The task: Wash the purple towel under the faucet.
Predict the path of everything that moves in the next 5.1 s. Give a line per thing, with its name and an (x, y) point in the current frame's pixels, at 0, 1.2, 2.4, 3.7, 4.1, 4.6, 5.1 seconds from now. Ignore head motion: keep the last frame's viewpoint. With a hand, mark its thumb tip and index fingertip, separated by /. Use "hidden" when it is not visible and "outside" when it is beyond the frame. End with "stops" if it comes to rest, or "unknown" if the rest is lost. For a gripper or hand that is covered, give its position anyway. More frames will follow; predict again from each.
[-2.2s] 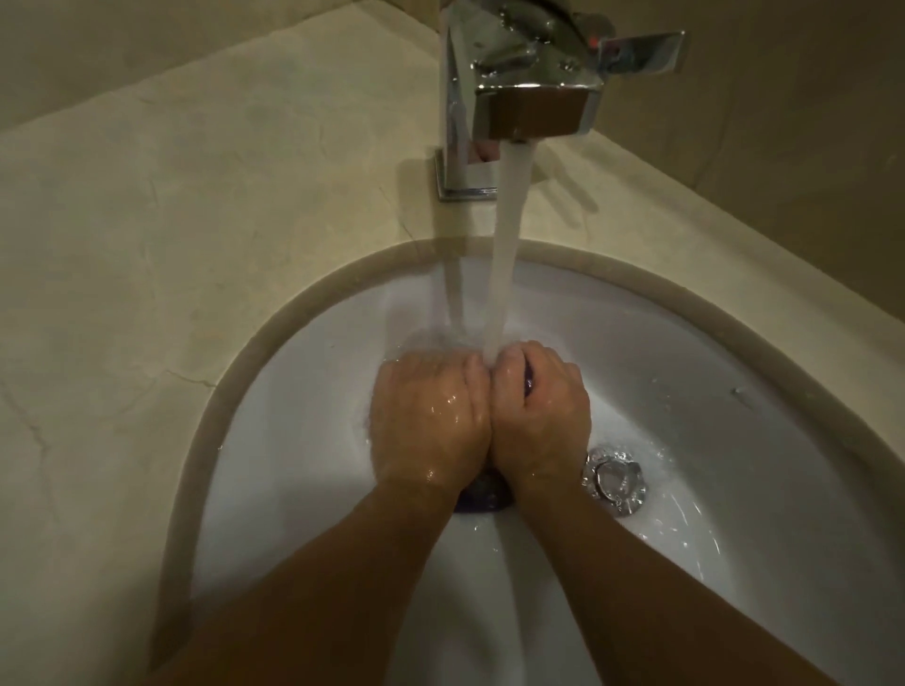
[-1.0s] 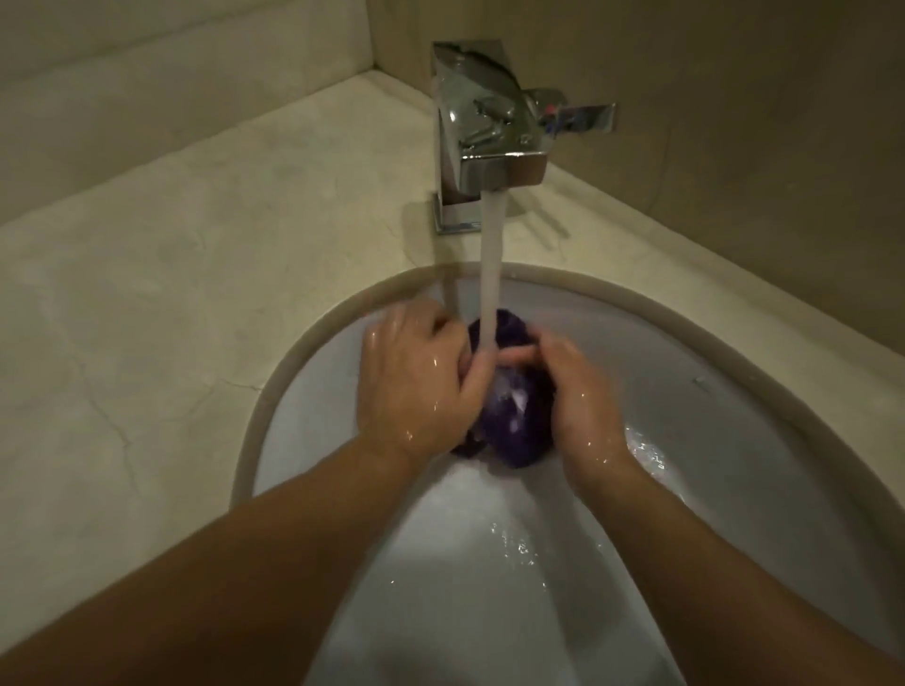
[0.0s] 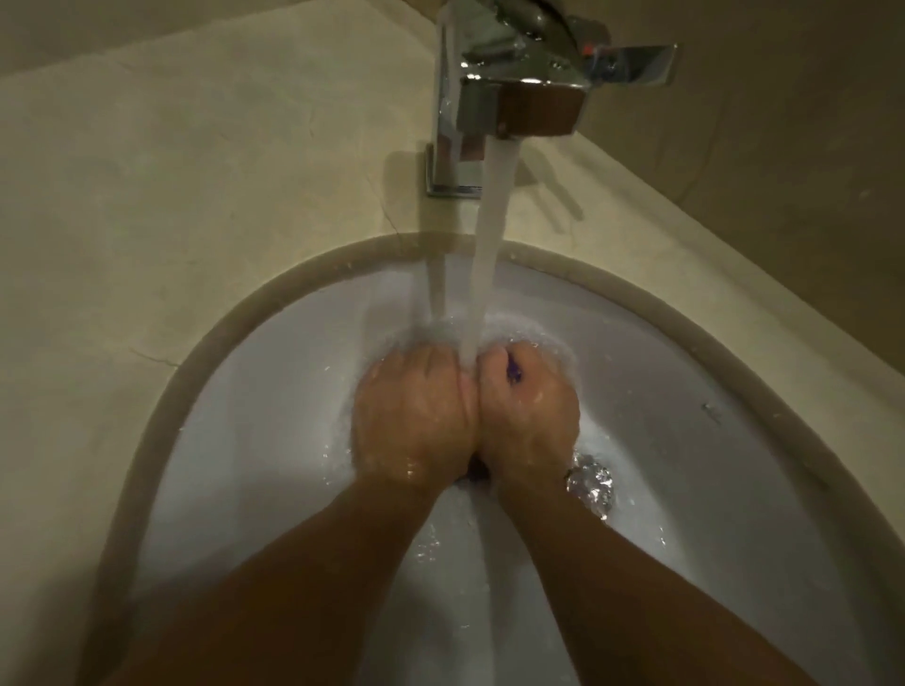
purple towel: (477, 464) (463, 477) (469, 400) (488, 407) (456, 407) (450, 419) (460, 388)
left hand: (476, 402)/(450, 386) (475, 438)/(468, 374) (473, 345)/(429, 337) (486, 337)/(474, 366) (469, 307)/(513, 333) (460, 267)/(488, 288) (451, 276)/(480, 297)
right hand: (503, 347)/(487, 375) (504, 362)/(485, 357) (535, 325)/(517, 354) (522, 334)/(500, 369) (501, 329)/(473, 323) (490, 268)/(473, 308) (500, 282)/(471, 336)

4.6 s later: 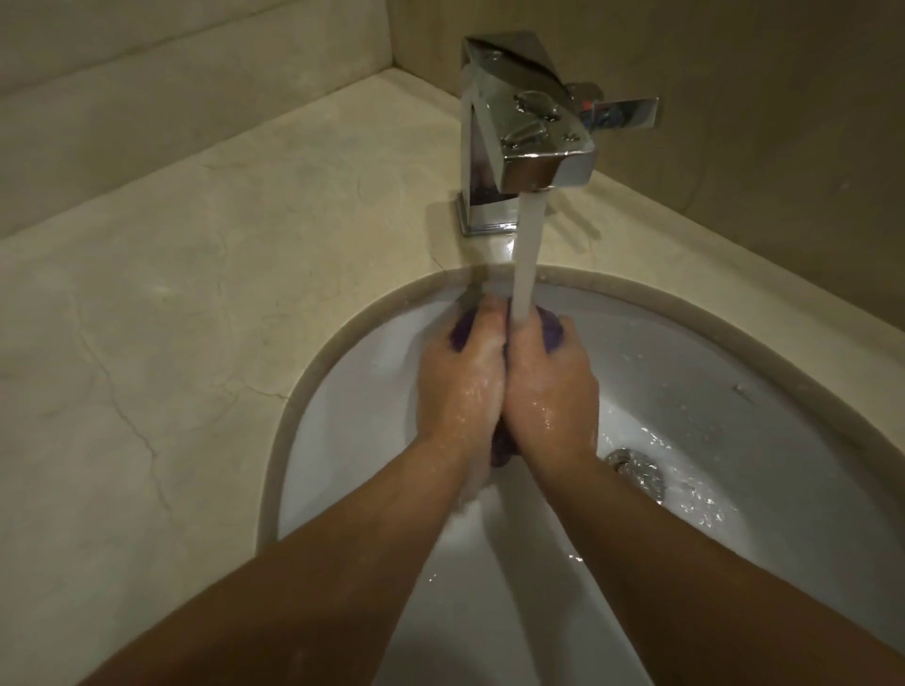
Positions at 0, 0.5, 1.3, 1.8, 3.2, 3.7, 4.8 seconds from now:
purple towel: (505, 424) (510, 397) (528, 376) (512, 363) (487, 326) (528, 388) (529, 425)
left hand: (499, 293)/(524, 308) (492, 302)/(517, 316) (533, 311)/(537, 306) (509, 319)/(515, 326) (543, 300)/(536, 312) (539, 293)/(539, 324) (539, 305)/(535, 314)
right hand: (525, 290)/(511, 326) (534, 301)/(514, 351) (522, 296)/(506, 302) (512, 308)/(500, 328) (530, 297)/(507, 327) (528, 314)/(520, 337) (535, 324)/(532, 318)

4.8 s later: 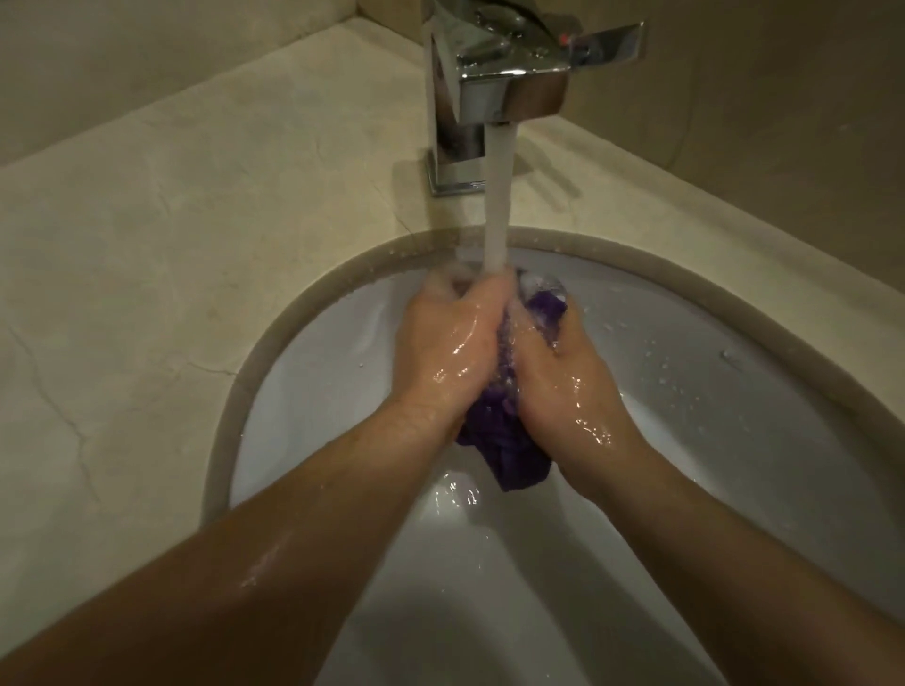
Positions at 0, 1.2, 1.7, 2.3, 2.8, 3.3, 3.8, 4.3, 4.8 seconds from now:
purple towel: (505, 399) (529, 335) (525, 344) (529, 319) (502, 364) (509, 369) (520, 306) (512, 345) (517, 363)
left hand: (514, 269)/(510, 280) (482, 211)/(559, 263) unknown
right hand: (509, 289)/(508, 284) (553, 289)/(555, 211) (487, 353)/(505, 325) (533, 266)/(557, 221) (495, 293)/(491, 262) (522, 289)/(505, 307) (552, 261)/(555, 252) (500, 276)/(499, 238) (516, 274)/(524, 307)

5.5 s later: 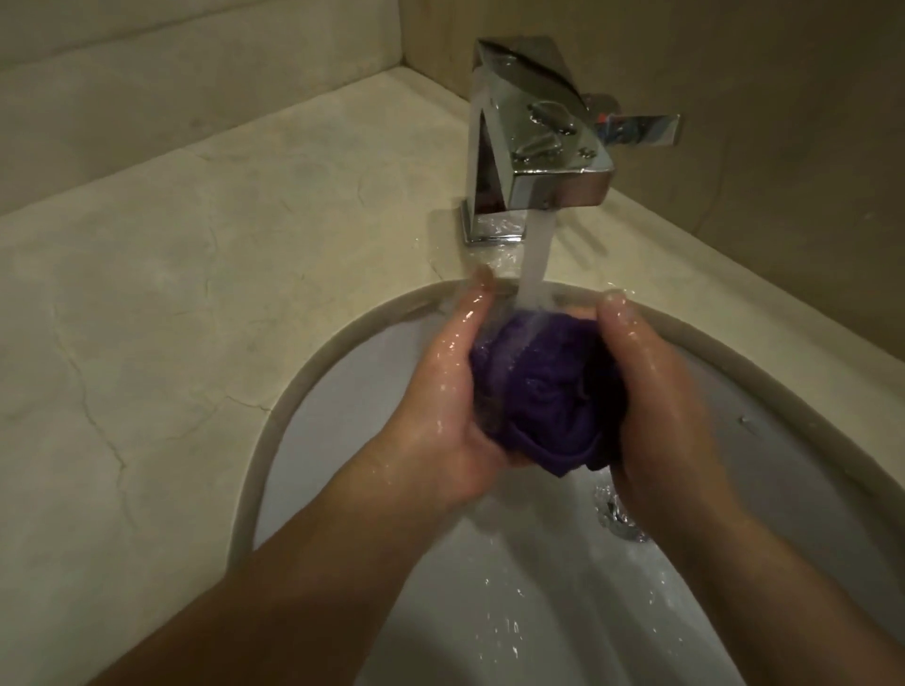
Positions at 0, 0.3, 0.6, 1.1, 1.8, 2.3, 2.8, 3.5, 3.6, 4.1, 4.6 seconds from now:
purple towel: (547, 389) (551, 408) (548, 410) (560, 341) (530, 404) (540, 411) (529, 397) (510, 420) (516, 425) (539, 426) (555, 405)
left hand: (507, 270)/(572, 329) (579, 306)/(574, 338) (534, 320)/(567, 345) (437, 266)/(517, 300) (519, 282)/(530, 318) (521, 318)/(541, 335) (516, 307)/(564, 335) (506, 313)/(548, 348) (519, 331)/(552, 361) (522, 330)/(571, 350) (538, 337)/(592, 356)
right hand: (586, 312)/(543, 333) (573, 321)/(528, 335) (576, 323)/(536, 373) (612, 293)/(578, 299) (541, 336)/(518, 341) (561, 348)/(531, 376) (563, 346)/(543, 302) (515, 365)/(507, 340) (516, 366)/(517, 362) (547, 344)/(529, 354) (598, 312)/(557, 284)

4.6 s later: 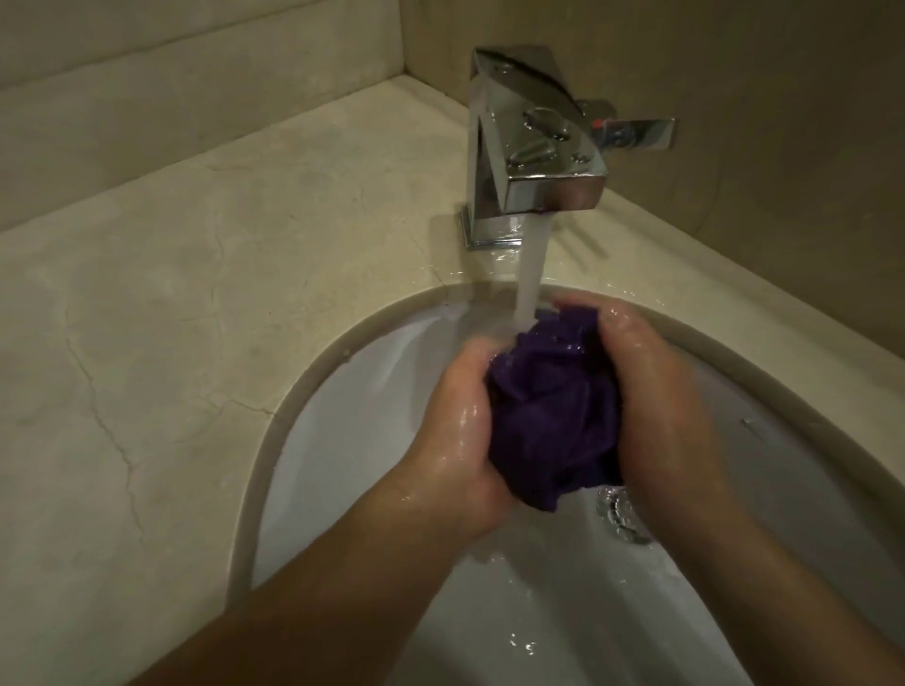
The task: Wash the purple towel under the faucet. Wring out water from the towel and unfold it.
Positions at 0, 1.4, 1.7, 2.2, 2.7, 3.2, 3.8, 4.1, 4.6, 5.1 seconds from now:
purple towel: (554, 407) (532, 402) (533, 412) (577, 431) hidden hidden hidden hidden hidden hidden
chrome faucet lever: (639, 133) (639, 133) (630, 133) (613, 125) stops
left hand: (538, 340)/(591, 358) (515, 300)/(572, 331) (508, 306)/(567, 342) (540, 347)/(584, 370) unknown
right hand: (594, 314)/(554, 288) (616, 229)/(667, 189) (630, 167)/(657, 100) (667, 331)/(698, 340) unknown

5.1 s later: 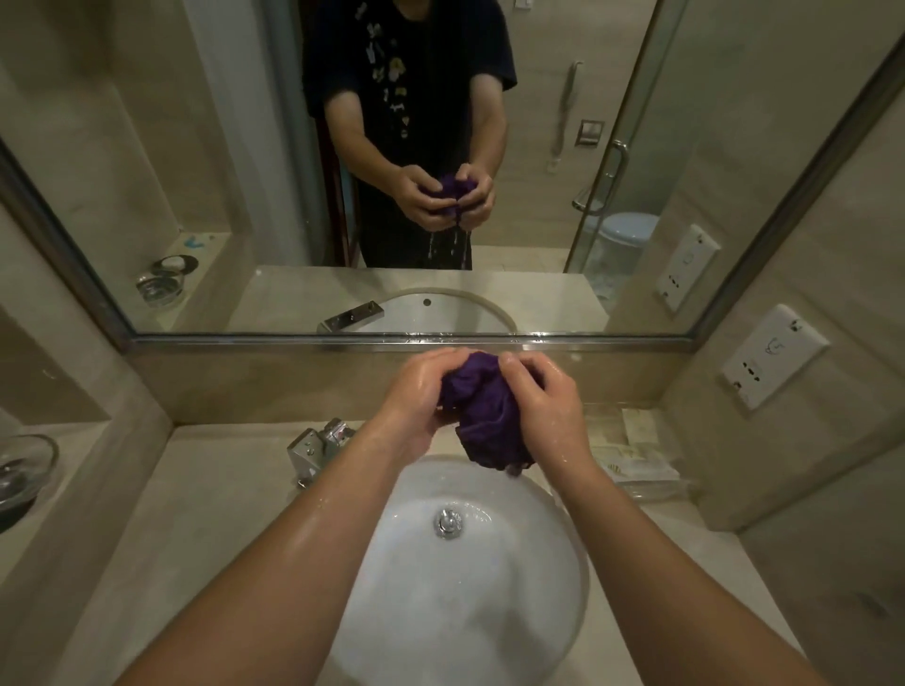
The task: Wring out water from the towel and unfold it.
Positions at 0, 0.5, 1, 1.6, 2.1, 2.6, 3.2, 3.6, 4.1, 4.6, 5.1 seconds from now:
purple towel: (488, 407) (470, 329) (511, 282) (477, 129) (505, 164) (467, 198) (447, 256) (501, 186) (490, 216) (515, 302) (535, 258)
left hand: (469, 354)/(488, 361) (503, 149)/(526, 95) (546, 373)/(545, 326) (428, 83)/(430, 60) (556, 6)/outside outside (370, 152)/(370, 129) (506, 88)/(461, 57) outside/(446, 90) (459, 285)/(575, 339) (479, 204)/(540, 242)
right hand: (501, 355)/(495, 371) (471, 261)/(471, 257) outside (692, 157)/(648, 185) (469, 333)/(435, 372) (469, 330)/(442, 320) (579, 293)/(566, 294) (545, 43)/(540, 50) (493, 99)/(547, 73) (499, 244)/(460, 214) (531, 204)/(540, 184)

